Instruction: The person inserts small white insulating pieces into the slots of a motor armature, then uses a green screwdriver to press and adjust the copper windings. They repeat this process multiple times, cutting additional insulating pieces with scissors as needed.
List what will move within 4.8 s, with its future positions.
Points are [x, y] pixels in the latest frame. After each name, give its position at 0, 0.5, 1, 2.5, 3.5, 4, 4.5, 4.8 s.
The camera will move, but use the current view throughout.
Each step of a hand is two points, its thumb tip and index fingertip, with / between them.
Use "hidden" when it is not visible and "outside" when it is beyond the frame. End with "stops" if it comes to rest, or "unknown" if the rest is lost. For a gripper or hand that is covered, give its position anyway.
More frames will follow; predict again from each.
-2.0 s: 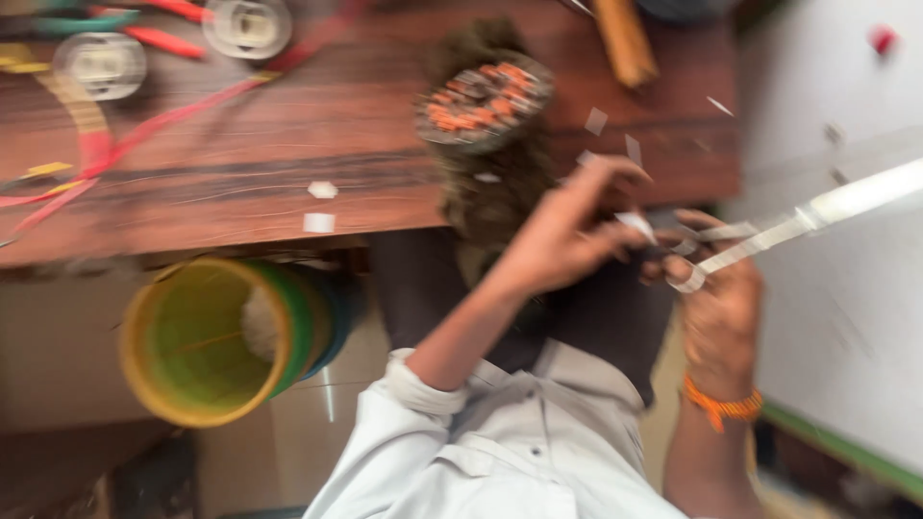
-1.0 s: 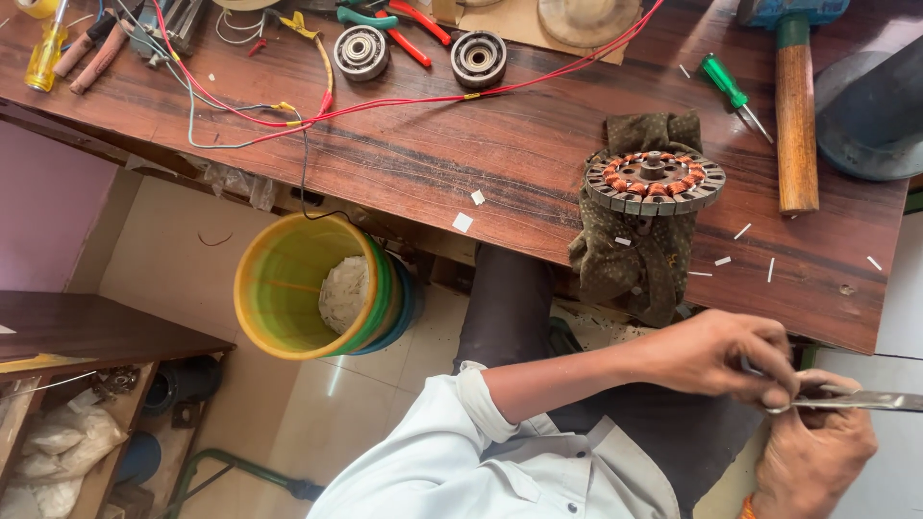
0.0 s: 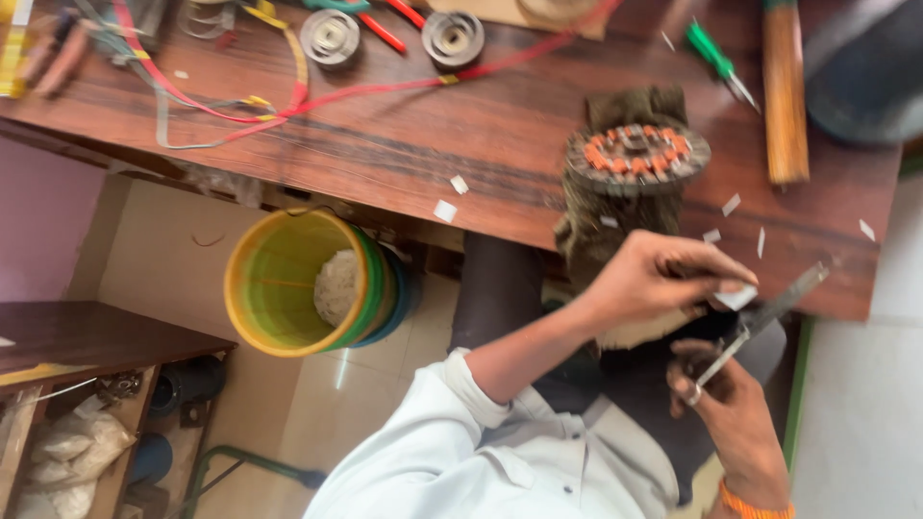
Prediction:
metal scissors: [747, 330] [703, 352] [710, 353] [721, 349] [780, 333] [754, 235] [770, 226] [770, 226]
small white insulating piece: [737, 297] [717, 291] [722, 295] [725, 273] [728, 263] [719, 256] [716, 263] [729, 272]
left hand: [735, 284]/[748, 279] [719, 280]/[723, 280] [725, 283]/[729, 281] [711, 264]/[722, 256] [712, 255]/[715, 260] [712, 252]/[717, 240] [710, 257]/[709, 252] [724, 264]/[725, 263]
right hand: [671, 378]/[674, 349] [650, 435]/[633, 369] [654, 441]/[649, 374] [640, 410]/[659, 350] [728, 393]/[740, 350] [747, 291]/[755, 276] [723, 269]/[734, 247] [739, 278]/[749, 273]

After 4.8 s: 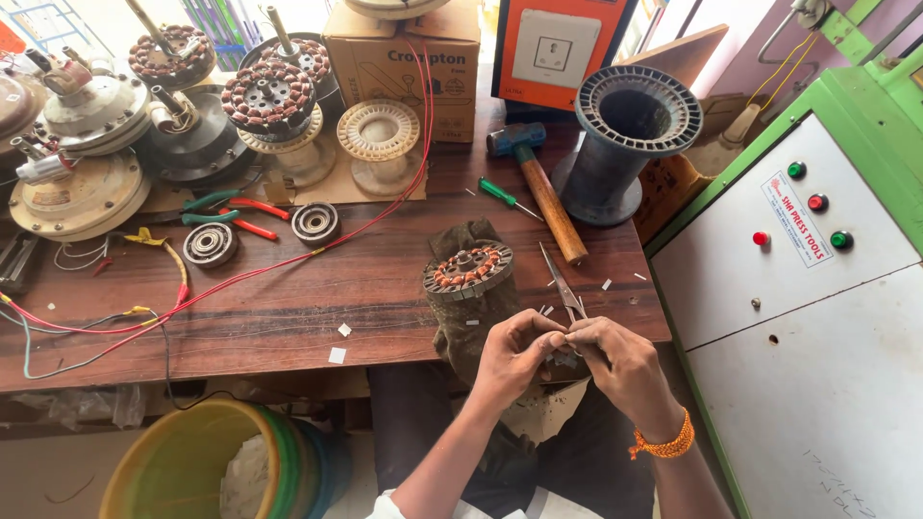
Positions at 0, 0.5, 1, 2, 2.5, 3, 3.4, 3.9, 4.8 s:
small white insulating piece: [565, 339] [559, 332] [564, 333] hidden hidden [582, 386] [589, 417] [549, 420] [630, 358]
motor armature with copper windings: [469, 270] [469, 270] [469, 270] [469, 270] [469, 270] [469, 270] [469, 270] [469, 270] [488, 274]
left hand: [560, 334]/[563, 333] [553, 334]/[550, 328] [556, 335]/[557, 323] [579, 358]/[575, 344] [584, 382]/[583, 376] [573, 385]/[572, 375] [578, 427]/[581, 394] [550, 425]/[537, 419] [484, 287]/[481, 257]
right hand: [573, 341]/[575, 334] [569, 336]/[567, 321] [569, 340]/[566, 332] [583, 355]/[608, 346] [593, 384]/[607, 380] [575, 388]/[591, 374] [598, 411]/[599, 410] [556, 415]/[553, 416] [626, 356]/[629, 358]

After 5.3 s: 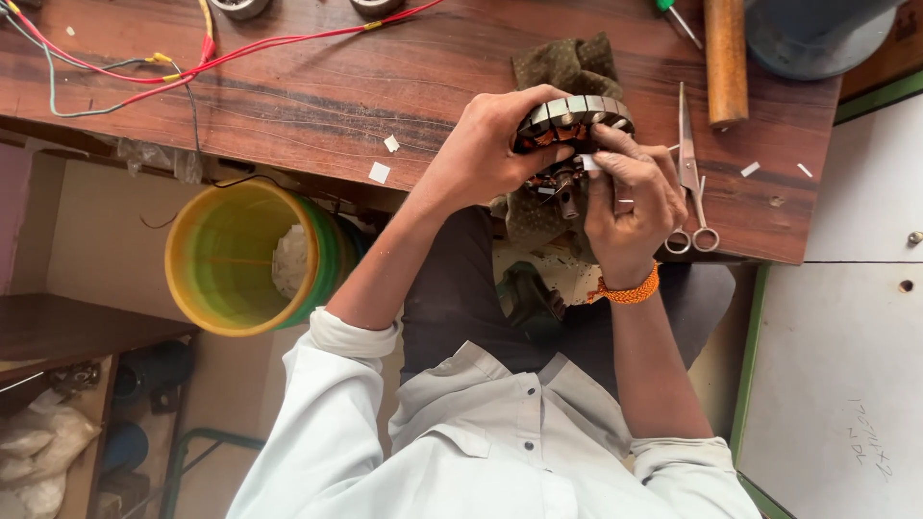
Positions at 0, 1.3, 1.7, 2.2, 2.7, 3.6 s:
small white insulating piece: [590, 163] [571, 197] [639, 148] [620, 130] [645, 134] [655, 133]
motor armature with copper windings: [571, 127] [575, 153] [580, 127] [596, 121] [619, 123] [635, 128]
left hand: [573, 151]/[577, 109] [556, 170]/[564, 144] [570, 147]/[575, 99] [593, 141]/[591, 109] [618, 148]/[599, 130] [636, 154]/[604, 142]
right hand: [590, 152]/[603, 155] [579, 189]/[593, 190] [626, 142]/[641, 136] [626, 125]/[635, 121] [654, 127]/[669, 124] [651, 143]/[660, 130]

